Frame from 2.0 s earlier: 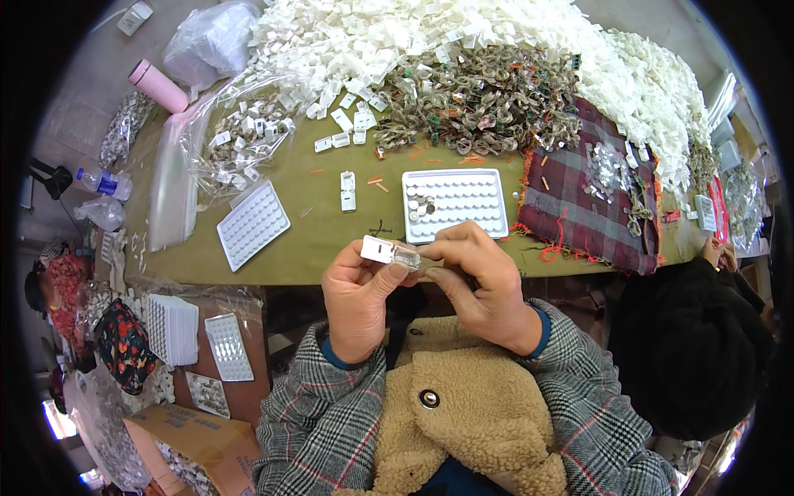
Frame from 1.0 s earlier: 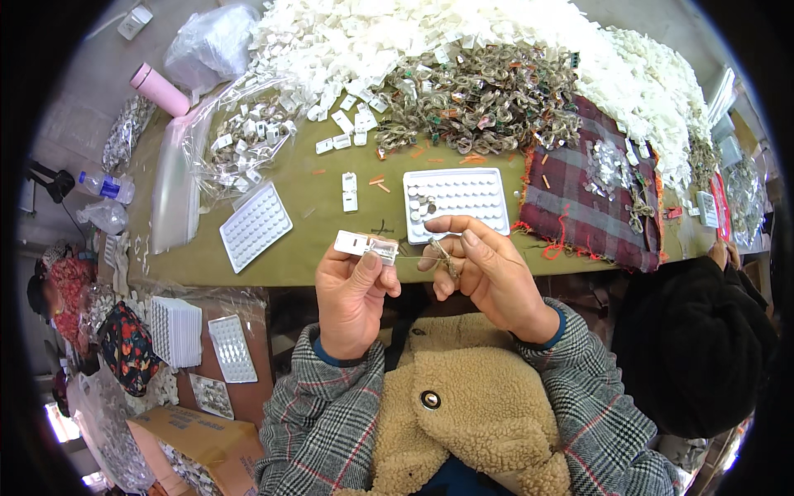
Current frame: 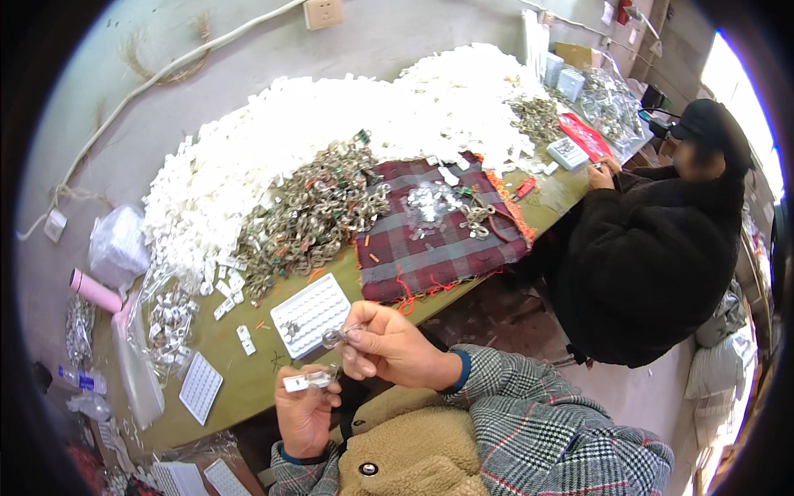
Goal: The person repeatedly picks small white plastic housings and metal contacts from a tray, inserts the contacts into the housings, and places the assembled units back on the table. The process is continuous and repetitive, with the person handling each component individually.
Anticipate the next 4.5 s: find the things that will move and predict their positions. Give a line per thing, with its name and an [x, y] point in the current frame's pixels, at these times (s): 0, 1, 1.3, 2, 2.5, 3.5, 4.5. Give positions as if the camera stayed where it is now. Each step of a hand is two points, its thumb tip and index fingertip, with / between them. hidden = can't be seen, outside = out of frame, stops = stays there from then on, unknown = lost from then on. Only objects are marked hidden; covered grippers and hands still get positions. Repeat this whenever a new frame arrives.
white hinged plastic battery housing: [306, 381] [261, 383] [263, 380] [272, 371] [280, 369] [283, 384] [293, 399]
coiled LED wire with contact board: [335, 336] [471, 202] hidden hidden hidden hidden hidden
coiled LED wire with contact board: hidden hidden hidden hidden [261, 292] [308, 382] [317, 391]
left hand: [311, 381]/[300, 377] [269, 381]/[261, 380] [272, 379]/[262, 375] [282, 373]/[271, 370] [288, 371]/[277, 368] [298, 386]/[282, 379] [304, 395]/[288, 386]
right hand: [353, 329]/[353, 332] [473, 183]/[477, 180] [458, 185]/[463, 184] [291, 222]/[289, 218] [262, 289]/[257, 288] [299, 371]/[294, 369] [307, 381]/[308, 387]

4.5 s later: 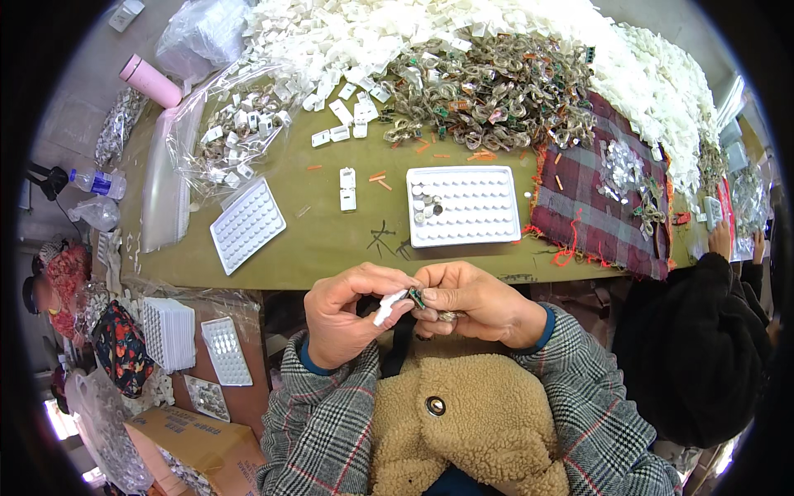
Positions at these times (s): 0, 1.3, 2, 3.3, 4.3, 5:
white hinged plastic battery housing: [391, 305] [377, 264] [365, 292] [415, 280] [385, 253] [389, 252]
coiled LED wire with contact board: [431, 308] hidden [406, 299] hidden [403, 265] [409, 273]
silver button cell battery: hidden hidden hidden hidden [444, 205] [418, 251]
left hand: [408, 305]/[394, 286] [380, 282]/[387, 266] [383, 301]/[371, 289] [411, 305]/[417, 286] [378, 267]/[390, 252] [378, 267]/[394, 252]
right hand: [424, 290]/[417, 296] [408, 311]/[401, 279] [421, 310]/[416, 286] [425, 301]/[432, 290] [455, 208]/[448, 193] [434, 255]/[427, 241]

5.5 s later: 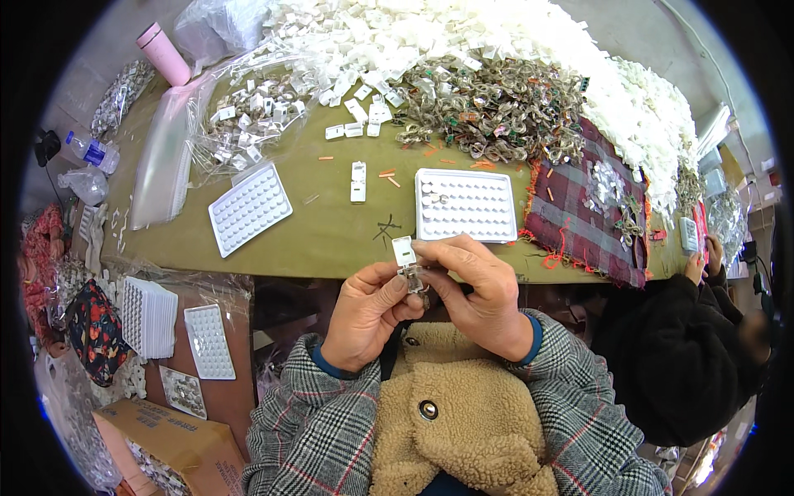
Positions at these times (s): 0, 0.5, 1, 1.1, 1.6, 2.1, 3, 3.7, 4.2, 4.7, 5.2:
white hinged plastic battery housing: [407, 262] [389, 252] [394, 238] [395, 239] [403, 243] [402, 249] [411, 252] [393, 241] [387, 249] [400, 248] [445, 282]
coiled LED wire with contact board: [426, 296] [411, 280] [416, 250] [415, 250] [412, 274] [413, 280] [422, 287] [416, 281] [411, 277] [424, 286] [456, 301]
silver button cell battery: [413, 269] [397, 269] [402, 254] [403, 255] hidden hidden hidden hidden hidden hidden [448, 298]
silver button cell battery: hidden [429, 214] [428, 222] [432, 221] [406, 251] hidden hidden hidden [395, 261] [406, 260] [446, 291]
left hand: [394, 276]/[411, 263] [390, 262]/[399, 256] [389, 250]/[402, 235] [391, 252]/[402, 235] [394, 261]/[410, 249] [395, 266]/[410, 257] [397, 270]/[416, 260] [393, 261]/[407, 259] [389, 260]/[401, 251] [401, 265]/[417, 258] [435, 292]/[446, 282]
right hand: [433, 278]/[421, 248] [445, 226]/[433, 205] [440, 230]/[434, 216] [438, 226]/[437, 212] [420, 260]/[412, 243] [427, 275]/[410, 257] [427, 274]/[414, 258] [418, 285]/[405, 252] [437, 261]/[428, 232] [425, 269]/[420, 253] [449, 274]/[452, 267]

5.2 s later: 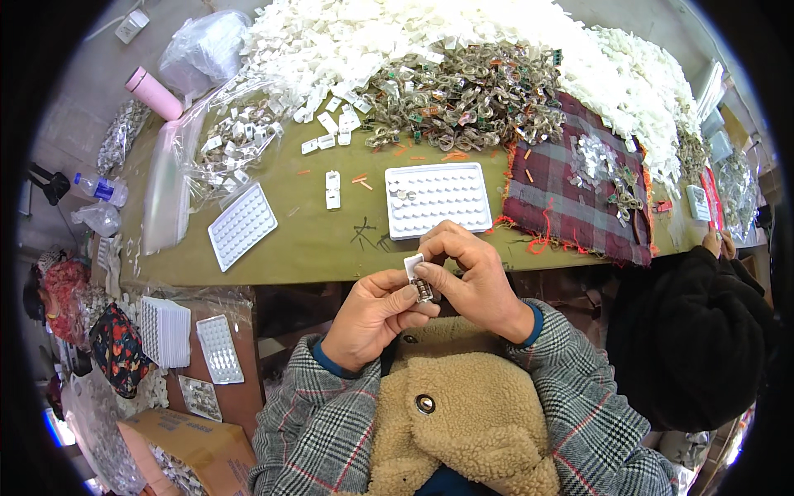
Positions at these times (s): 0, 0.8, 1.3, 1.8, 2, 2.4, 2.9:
white hinged plastic battery housing: [418, 277] [399, 288] [465, 297] [458, 278] [439, 280] [409, 285] [423, 284]
coiled LED wire with contact board: [433, 295] [462, 302] [479, 306] [472, 292] [455, 291] [447, 296] [436, 303]
small clear plastic insulating tab: hidden hidden [580, 212] [547, 216] [454, 275] [420, 280] [430, 280]
left hand: [410, 287]/[422, 277] [389, 284]/[408, 283] [455, 288]/[468, 282] [445, 275]/[463, 261] [421, 277]/[440, 260] [393, 282]/[412, 269] [412, 285]/[426, 274]
right hand: [419, 269]/[423, 262] [410, 303]/[414, 294] [581, 217]/[583, 211] [554, 225]/[551, 221] [466, 273]/[462, 266] [429, 282]/[428, 274] [441, 298]/[439, 283]

